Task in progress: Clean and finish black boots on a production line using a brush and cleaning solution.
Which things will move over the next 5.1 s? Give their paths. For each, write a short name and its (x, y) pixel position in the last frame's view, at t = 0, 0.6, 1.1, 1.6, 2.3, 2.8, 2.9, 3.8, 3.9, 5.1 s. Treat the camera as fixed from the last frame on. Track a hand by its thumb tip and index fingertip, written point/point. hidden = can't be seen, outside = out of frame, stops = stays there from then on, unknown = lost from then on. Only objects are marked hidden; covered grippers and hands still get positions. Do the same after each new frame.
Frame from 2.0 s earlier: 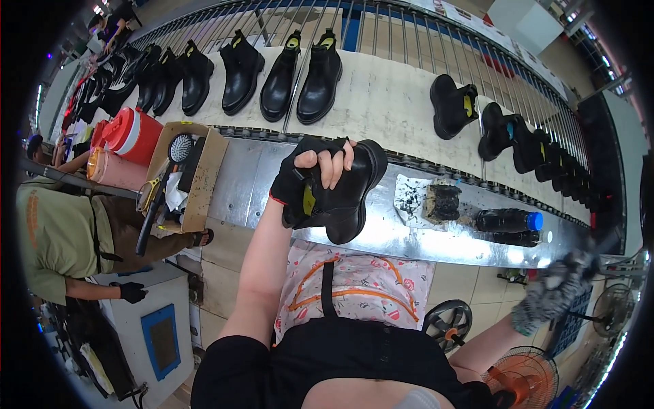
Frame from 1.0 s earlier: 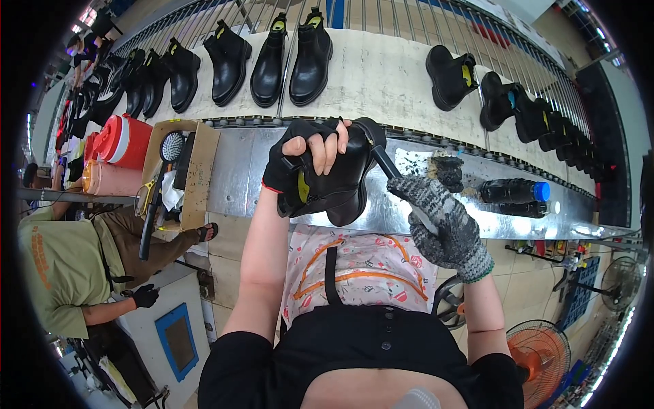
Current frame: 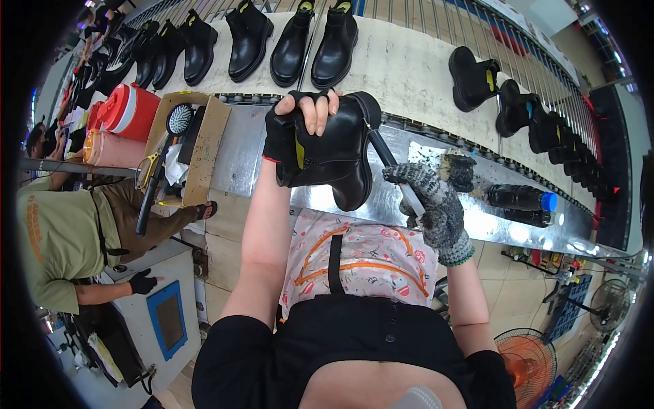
black ankle boot: (335, 148) (322, 143) (319, 139) (330, 134) (340, 133) (344, 143) (344, 147) (374, 186) (377, 186) (384, 169)
black-filled syringe applicator: (396, 174) (381, 185) (393, 196) (403, 204) (419, 200) (426, 196) (427, 196) (425, 214) (425, 218) (447, 258)
left hand: (288, 94)/(304, 133) (262, 87)/(281, 122) (254, 82)/(275, 111) (269, 65)/(294, 85) (298, 72)/(298, 77) (316, 104)/(287, 96) (320, 115)/(287, 103) (358, 216)/(338, 178) (362, 222)/(347, 185) (359, 179)/(367, 176)
right hand: (412, 203)/(394, 177) (383, 210)/(378, 180) (411, 200)/(389, 193) (429, 197)/(401, 196) (467, 192)/(424, 189) (470, 191)/(433, 187) (467, 190)/(434, 186) (465, 210)/(424, 205) (461, 214)/(422, 209) (467, 275)/(448, 251)

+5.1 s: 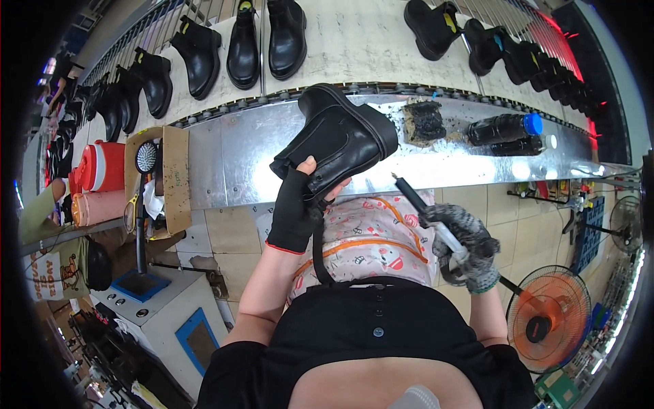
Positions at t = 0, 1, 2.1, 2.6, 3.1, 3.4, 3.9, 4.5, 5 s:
black ankle boot: (335, 141) (384, 21) stops
black ankle boot: (286, 39) (286, 39) (308, 137) (307, 134) (309, 159) (311, 160) (311, 158) (279, 134) (272, 129)
black-filled syringe applicator: (431, 217) (421, 171) (430, 178) (429, 176) (416, 167) (405, 173) (400, 165) (353, 159) (358, 169)
left hand: (312, 159)/(325, 154) (366, 15)/(324, 6) (270, 109)/(274, 99) (252, 70)/(301, 99) (216, 188)/(292, 172) (222, 193)/(294, 173) (218, 185)/(292, 169) (178, 125)/(238, 126) (181, 106)/(223, 104)
right hand: (456, 232)/(433, 209) (406, 177)/(410, 169) (422, 176)/(427, 168) (431, 178)/(437, 171) (426, 210)/(421, 156) (427, 206)/(401, 174) (428, 199)/(405, 168) (367, 175)/(349, 159) (365, 170)/(351, 167)

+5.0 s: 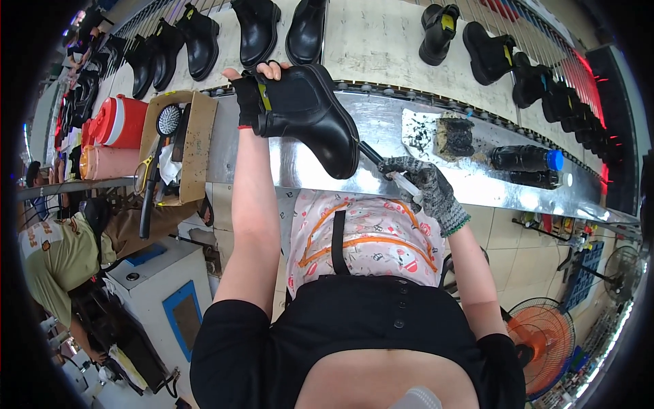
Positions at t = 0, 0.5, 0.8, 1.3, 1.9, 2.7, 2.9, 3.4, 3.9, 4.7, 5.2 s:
black ankle boot: (309, 115) (311, 115) (314, 115) (315, 113) (327, 115) (349, 142) (350, 145) (352, 148) (357, 140) (369, 76) (403, 28)
black-filled syringe applicator: (391, 171) (395, 176) (397, 177) (398, 177) (414, 168) (409, 166) (402, 173) (412, 197) (425, 220) (451, 183) (440, 194)
left hand: (220, 73)/(267, 79) (223, 65)/(268, 73) (224, 63)/(270, 72) (228, 61)/(271, 70) (282, 83)/(266, 75) (335, 169)/(297, 152) (334, 180)/(301, 161) (341, 192)/(322, 171) (352, 177)/(335, 164) (350, 91)/(349, 86) (391, 25)/(358, 11)
right hand: (399, 173)/(385, 168) (427, 166)/(393, 170) (438, 164)/(395, 169) (419, 167)/(396, 168) (461, 159)/(415, 157) (421, 164)/(408, 157) (406, 178)/(397, 164) (423, 201)/(410, 188) (443, 247)/(423, 221) (435, 184)/(444, 175) (423, 189)/(431, 185)

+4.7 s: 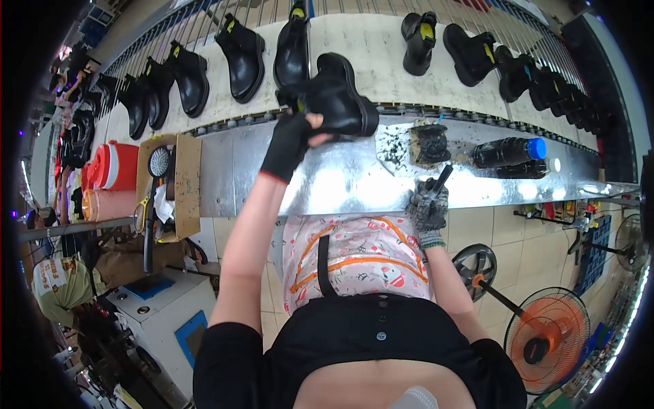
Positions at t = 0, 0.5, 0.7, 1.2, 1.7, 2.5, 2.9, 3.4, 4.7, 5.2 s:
black ankle boot: (333, 99) (369, 46) stops
black ankle boot: (291, 49) (291, 49) (296, 42) (283, 76) (300, 158) (306, 166) (308, 167) (295, 158) (283, 147) (304, 136)
black-filled syringe applicator: (436, 190) (427, 202) (428, 205) (431, 195) (437, 208) (404, 174) (393, 177) (369, 166) (369, 199) (385, 190)
left hand: (317, 117)/(317, 112) (353, 41)/(321, 33) (313, 53)/(274, 44) (292, 96)/(267, 76) (274, 147)/(276, 131) (253, 108)/(290, 161) (261, 114)/(295, 163) (236, 104)/(270, 147) (207, 105)/(239, 120) (242, 89)/(265, 87)
right hand: (421, 193)/(428, 183) (409, 200)/(418, 194) (407, 202)/(415, 195) (416, 195)/(422, 189) (430, 205)/(442, 191) (418, 205)/(397, 166) (416, 207)/(386, 174) (396, 195)/(365, 171) (379, 208)/(366, 196) (431, 167)/(382, 179)

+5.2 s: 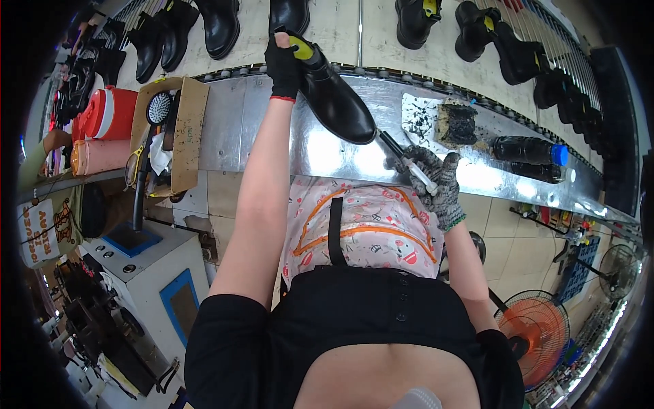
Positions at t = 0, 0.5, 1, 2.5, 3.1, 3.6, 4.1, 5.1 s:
black ankle boot: (329, 92) (333, 97) (347, 125) (379, 129) (371, 28) (376, 1) outside outside
black-filled syringe applicator: (409, 163) (422, 163) (425, 161) (447, 214) (450, 162) (444, 169) (433, 170) (424, 149)
left hand: (267, 32)/(291, 34) (285, 46)/(269, 47) (322, 121)/(273, 107) (357, 141)/(374, 147) (358, 32)/(352, 25) (364, 8)/outside (353, 117)/(349, 92) (346, 117)/(341, 93)
right hand: (459, 148)/(407, 151) (475, 157)/(425, 151) (470, 152)/(426, 148) (455, 237)/(446, 217) (438, 166)/(437, 157) (431, 170)/(436, 160) (422, 170)/(427, 165) (412, 156)/(422, 130)

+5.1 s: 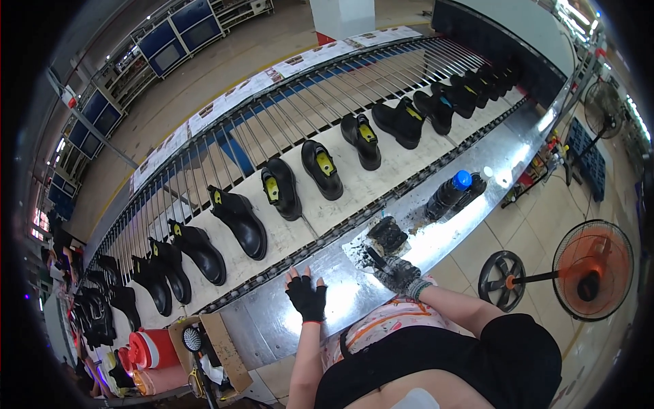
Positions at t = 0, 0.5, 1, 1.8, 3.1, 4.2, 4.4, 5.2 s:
right hand: (378, 274)/(371, 252) (377, 274)/(371, 252) (376, 273)/(373, 254) (381, 269)/(385, 260) (381, 269)/(385, 259) (380, 270)/(382, 258) (379, 270)/(382, 257) (376, 271)/(374, 255)

